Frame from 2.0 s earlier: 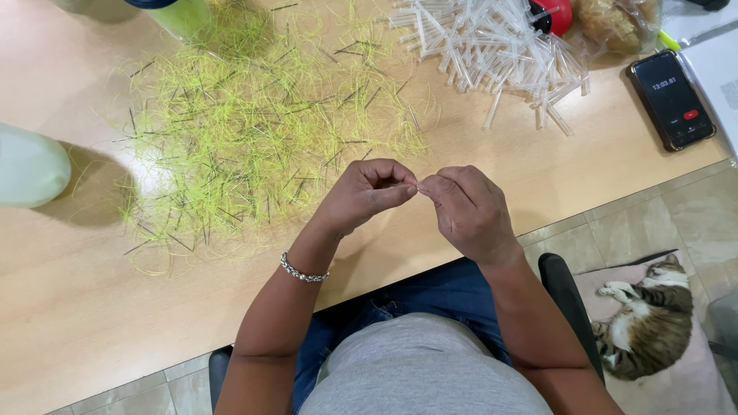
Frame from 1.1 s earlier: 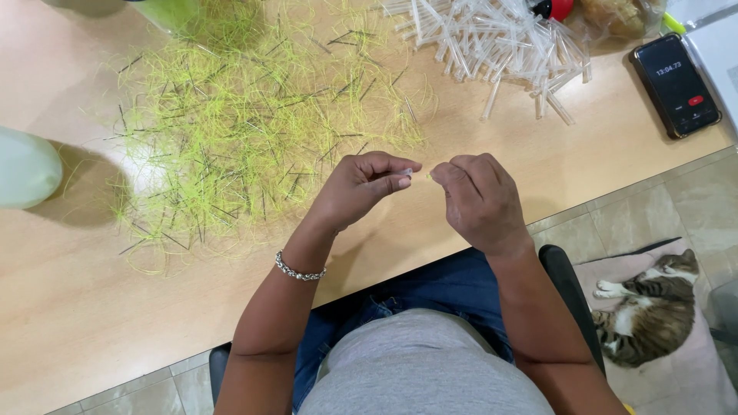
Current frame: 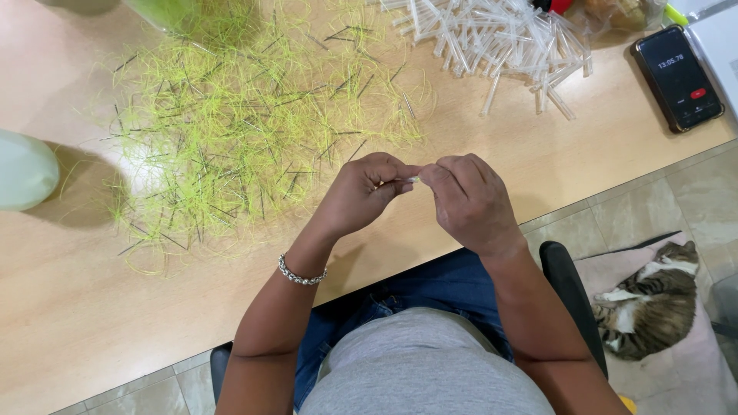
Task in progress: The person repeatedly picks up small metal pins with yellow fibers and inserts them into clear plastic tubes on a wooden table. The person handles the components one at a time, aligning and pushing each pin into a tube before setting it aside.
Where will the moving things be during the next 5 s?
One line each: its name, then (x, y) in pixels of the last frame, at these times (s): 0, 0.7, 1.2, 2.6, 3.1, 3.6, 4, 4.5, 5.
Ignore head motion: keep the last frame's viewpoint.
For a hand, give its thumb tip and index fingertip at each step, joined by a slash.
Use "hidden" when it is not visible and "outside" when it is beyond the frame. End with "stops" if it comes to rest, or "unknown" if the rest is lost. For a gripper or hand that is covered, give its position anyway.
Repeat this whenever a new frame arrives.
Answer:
clear plastic tube: (406, 180) (417, 179) (416, 175) (425, 171) (422, 175) (429, 181) (412, 176) (365, 181) (373, 202)
metal pin with yellow thread: (415, 179) (422, 179) (421, 173) (427, 170) (426, 176) (433, 181) (421, 177) (370, 181) (380, 202)
left hand: (412, 184)/(413, 186) (414, 184)/(417, 180) (419, 180)/(418, 177) (418, 173)/(423, 172) (418, 174)/(418, 175) (425, 184)/(425, 188) (393, 178)/(407, 172) (363, 187)/(367, 181) (368, 203)/(369, 204)
right hand: (431, 167)/(427, 176) (430, 172)/(427, 177) (436, 165)/(431, 174) (435, 164)/(433, 169) (434, 173)/(432, 171) (431, 185)/(431, 173) (411, 200)/(419, 149) (372, 186)/(369, 172) (381, 209)/(371, 196)

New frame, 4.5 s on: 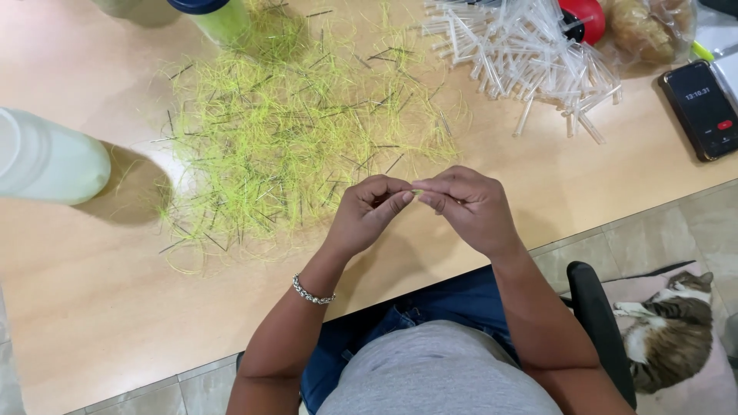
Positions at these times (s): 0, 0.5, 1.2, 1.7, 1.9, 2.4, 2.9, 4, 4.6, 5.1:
clear plastic tube: (413, 191) (420, 211) (419, 212) (407, 204) (407, 196) (396, 184) outside hidden hidden hidden
metal pin with yellow thread: (417, 191) (426, 212) (423, 212) (413, 201) (409, 197) (398, 185) outside hidden hidden hidden
metal pin with yellow thread: hidden hidden hidden hidden hidden hidden hidden (184, 123) (334, 167) hidden
left hand: (410, 197)/(413, 191) (414, 212)/(414, 213) (418, 217)/(420, 213) (409, 201)/(413, 200) (403, 195)/(413, 192) (390, 186)/(401, 174) outside (170, 110)/(170, 101) (306, 180)/(319, 171) (223, 176)/(226, 169)
right hand: (420, 196)/(418, 182) (429, 218)/(421, 205) (423, 214)/(423, 212) (412, 201)/(412, 200) (415, 191)/(418, 188) (405, 188)/(403, 180) (423, 162)/(414, 153) (413, 173)/(402, 170) (351, 148)/(340, 146) (529, 57)/(517, 66)

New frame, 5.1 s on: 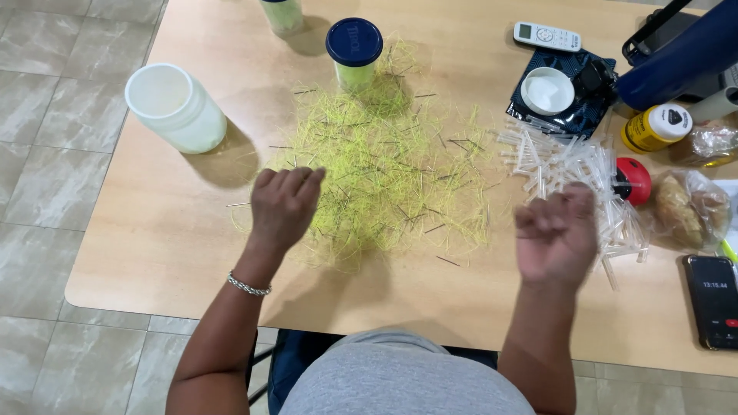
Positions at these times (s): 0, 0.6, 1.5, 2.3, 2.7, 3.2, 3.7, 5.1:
metal pin with yellow thread: hidden hidden (416, 270) (422, 255) (425, 246) (429, 230) (405, 227) (435, 200)
left hand: (316, 177)/(320, 173) (258, 162)/(236, 133) (409, 268)/(415, 266) (286, 214)/(287, 214) (418, 257)/(420, 251) (427, 242)/(431, 235) (397, 220)/(404, 219) (429, 198)/(441, 172)
right hand: (585, 192)/(573, 195) outside/(724, 275) (453, 267)/(456, 266) (614, 246)/(608, 251) (444, 244)/(444, 240) (439, 220)/(435, 222) (570, 198)/(579, 193) (443, 213)/(437, 207)

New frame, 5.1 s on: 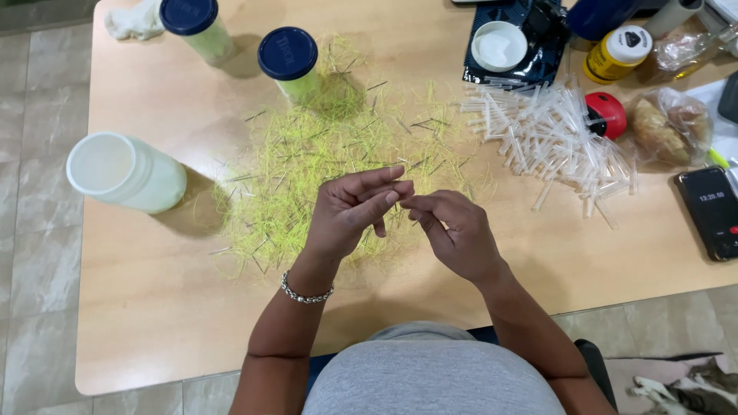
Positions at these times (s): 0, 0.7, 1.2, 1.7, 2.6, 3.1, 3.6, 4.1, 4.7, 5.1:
metal pin with yellow thread: (401, 198) (394, 161) (298, 123) (298, 118) (416, 227) (416, 225) (395, 196) (408, 178) (370, 163) (416, 209)
left hand: (394, 199)/(399, 169) (375, 180)/(393, 165) (299, 139)/(299, 122) (293, 134)/(294, 121) (413, 235)/(426, 213) (410, 242)/(426, 221) (396, 209)/(394, 174) (396, 193)/(415, 180) (373, 174)/(376, 166) (411, 223)/(420, 198)
right hand: (413, 208)/(406, 204) (497, 222)/(480, 234) (727, 243)/(729, 259) outside (417, 200)/(408, 197) (422, 215)/(417, 204) (417, 215)/(406, 211) (454, 212)/(441, 214) (653, 209)/(648, 224) (425, 188)/(419, 179)

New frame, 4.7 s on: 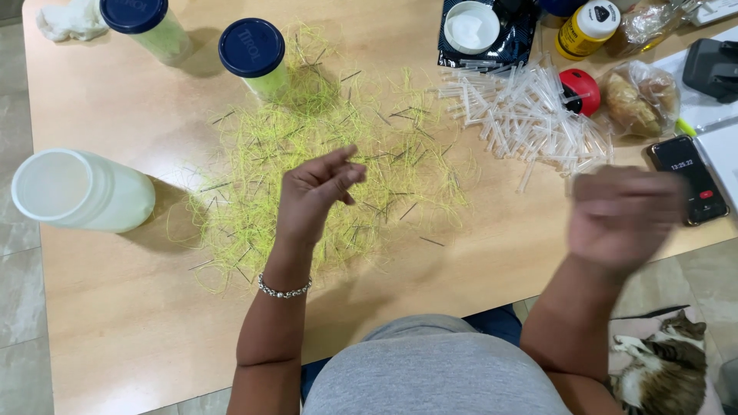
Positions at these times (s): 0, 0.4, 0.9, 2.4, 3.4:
metal pin with yellow thread: (353, 163) (406, 207) (404, 214) (395, 191) (413, 219)
left hand: (358, 174)/(359, 165) (402, 222)/(408, 195) (403, 231)/(410, 202) (396, 202)/(395, 175) (411, 232)/(415, 207)
right hand: (639, 187)/(636, 203) (413, 185)/(407, 176) (420, 187)/(414, 186) (501, 184)/(499, 186) (419, 195)/(418, 193)

